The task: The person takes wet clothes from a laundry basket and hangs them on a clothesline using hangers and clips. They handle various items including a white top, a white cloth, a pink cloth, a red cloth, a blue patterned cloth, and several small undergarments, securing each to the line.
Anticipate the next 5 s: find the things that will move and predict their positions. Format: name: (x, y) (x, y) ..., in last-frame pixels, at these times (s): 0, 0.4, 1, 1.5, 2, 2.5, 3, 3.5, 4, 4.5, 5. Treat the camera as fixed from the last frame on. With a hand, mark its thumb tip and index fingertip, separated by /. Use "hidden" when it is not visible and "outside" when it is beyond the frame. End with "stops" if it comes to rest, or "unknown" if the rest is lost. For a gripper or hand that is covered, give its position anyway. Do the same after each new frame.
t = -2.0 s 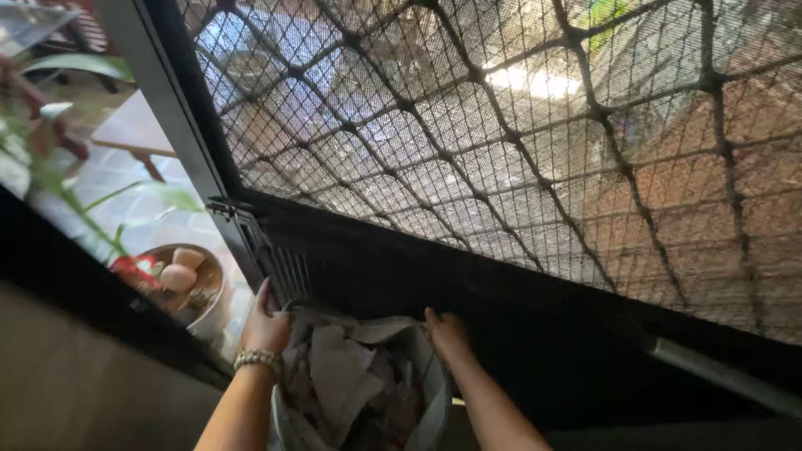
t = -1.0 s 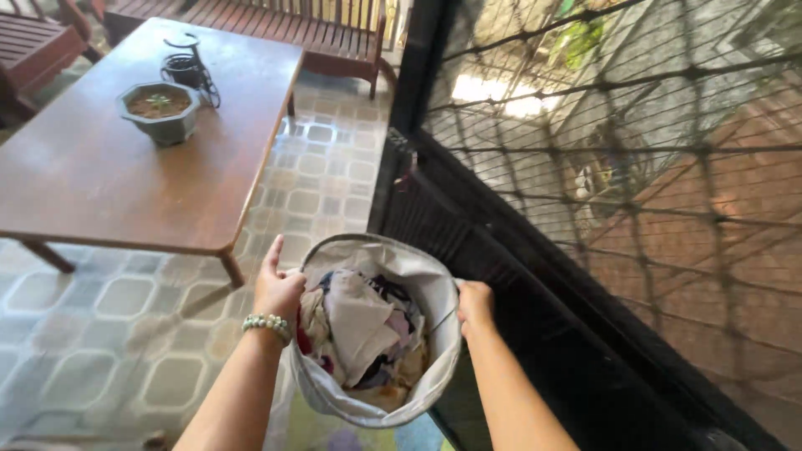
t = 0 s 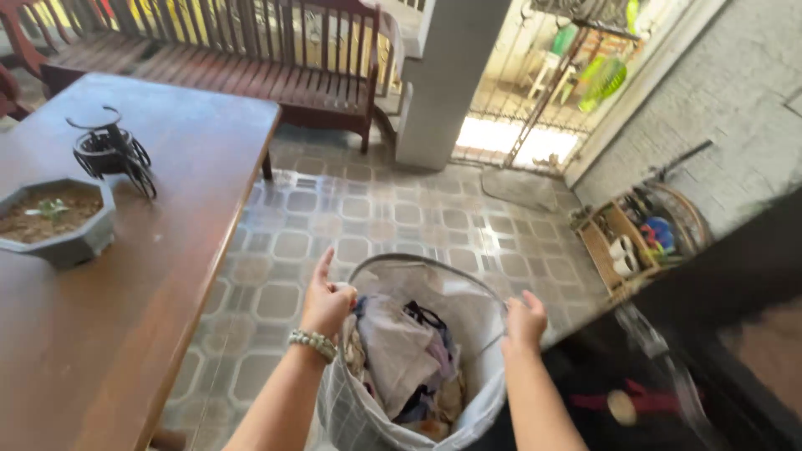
grey checked laundry basket: (414, 357) (408, 294) (387, 193) (353, 98) (352, 41) outside outside outside outside (413, 4) outside
left hand: (349, 292)/(329, 255) (349, 216)/(333, 187) (343, 92)/(337, 75) outside outside outside outside outside outside outside outside
right hand: (507, 302)/(523, 292) (483, 231)/(491, 222) (452, 121)/(457, 119) (394, 5)/(399, 2) outside outside outside outside outside outside outside

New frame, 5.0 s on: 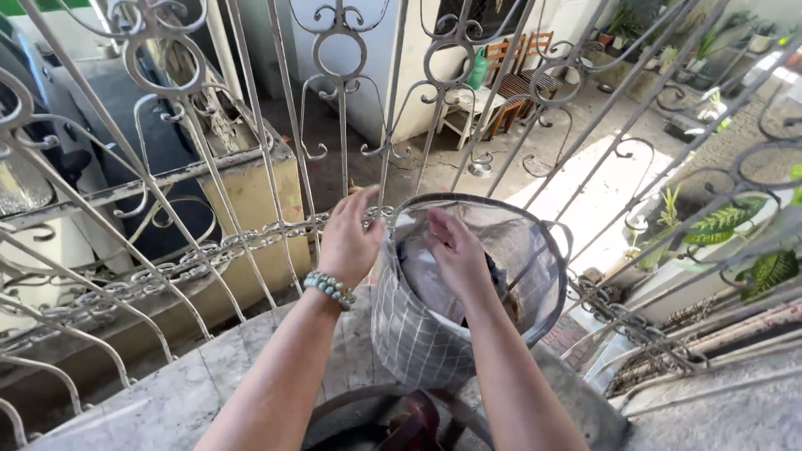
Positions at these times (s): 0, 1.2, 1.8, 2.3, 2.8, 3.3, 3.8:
grey checked laundry basket: (464, 291) (464, 291) (464, 291) (464, 291) (464, 291) (497, 308) (486, 321)
left hand: (379, 222)/(377, 187) (536, 12)/outside outside (558, 11)/(549, 20) (527, 36)/(526, 41) (470, 244)/(464, 218) (426, 288)/(434, 274)
right hand: (425, 240)/(431, 210) (534, 64)/(536, 30) (532, 24)/outside (535, 56)/(543, 30) (511, 72)/(529, 55) (499, 296)/(518, 296) (473, 344)/(491, 343)

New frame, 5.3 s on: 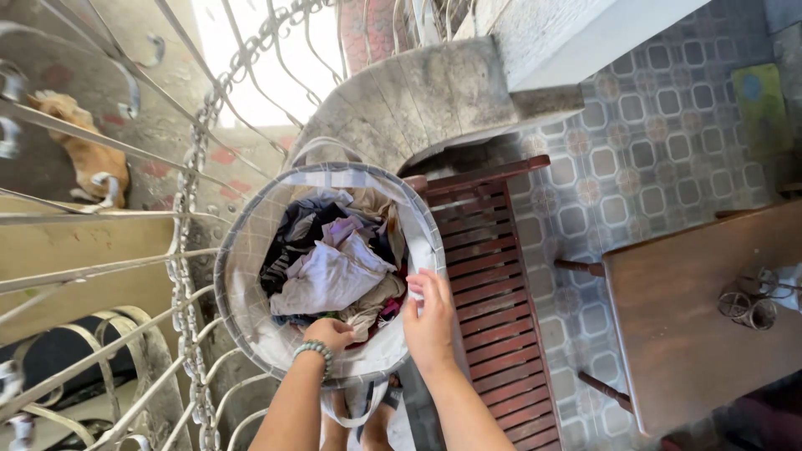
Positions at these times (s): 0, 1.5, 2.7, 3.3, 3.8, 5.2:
cream camisole top: (370, 307) (700, 359) outside (707, 373) (680, 342) outside
left hand: (352, 335)/(347, 333) outside unknown
right hand: (411, 301)/(408, 281) outside outside outside outside unknown

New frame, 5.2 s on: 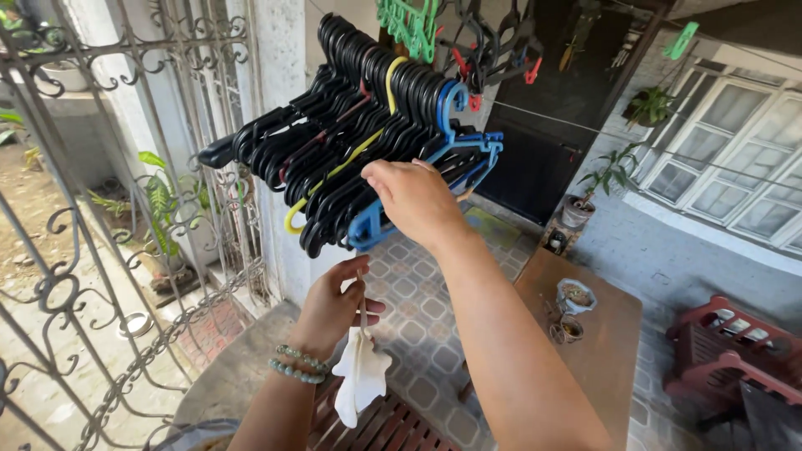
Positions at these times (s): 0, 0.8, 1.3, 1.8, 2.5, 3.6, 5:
cream camisole top: (360, 373) (397, 373) (418, 381) (442, 391) (435, 401) outside outside
black plastic hanger: hidden hidden (541, 162) (536, 221) (575, 388) (752, 437) outside
blue plastic hangers: (445, 163) (539, 142) (565, 174) (558, 212) stops
left hand: (361, 283)/(367, 263) (429, 290)/(441, 268) (455, 303)/(472, 281) (457, 312)/(483, 298) (459, 323)/(462, 330) (655, 399)/(668, 396) (677, 399)/(725, 401)
right hand: (374, 181)/(367, 177) (499, 211)/(513, 177) (549, 223)/(563, 210) (532, 293)/(546, 276) (618, 445)/(625, 429) outside outside

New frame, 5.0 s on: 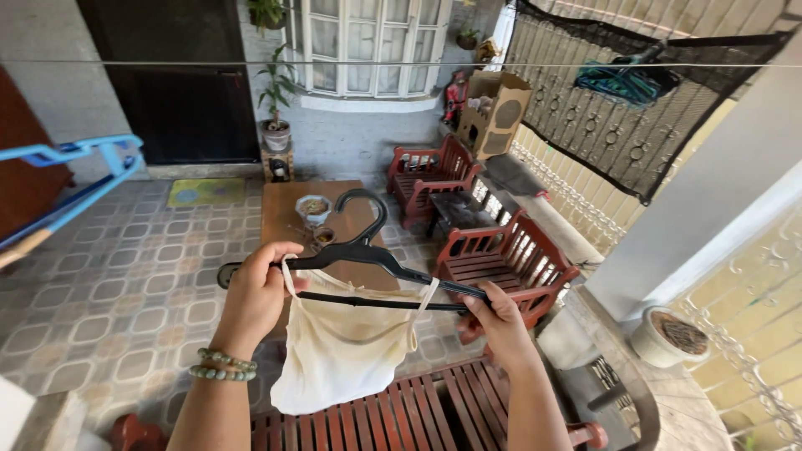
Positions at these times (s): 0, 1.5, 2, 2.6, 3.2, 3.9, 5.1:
cream camisole top: (341, 348) (701, 273) outside outside outside outside hidden
black plastic hanger: (357, 261) outside outside outside outside outside hidden
left hand: (276, 273)/(303, 250) (688, 268)/(706, 238) outside outside outside outside (660, 242)/(640, 216)
right hand: (468, 299)/(463, 297) outside outside outside outside outside (665, 220)/(652, 210)

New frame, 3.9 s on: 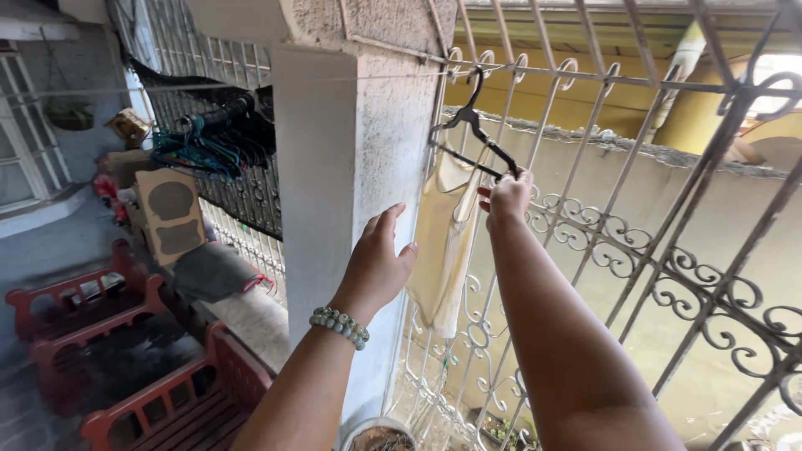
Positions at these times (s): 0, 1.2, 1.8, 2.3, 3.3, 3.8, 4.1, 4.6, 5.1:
left hand: (410, 246)/(401, 203) outside unknown
right hand: (513, 178)/(512, 171) outside unknown

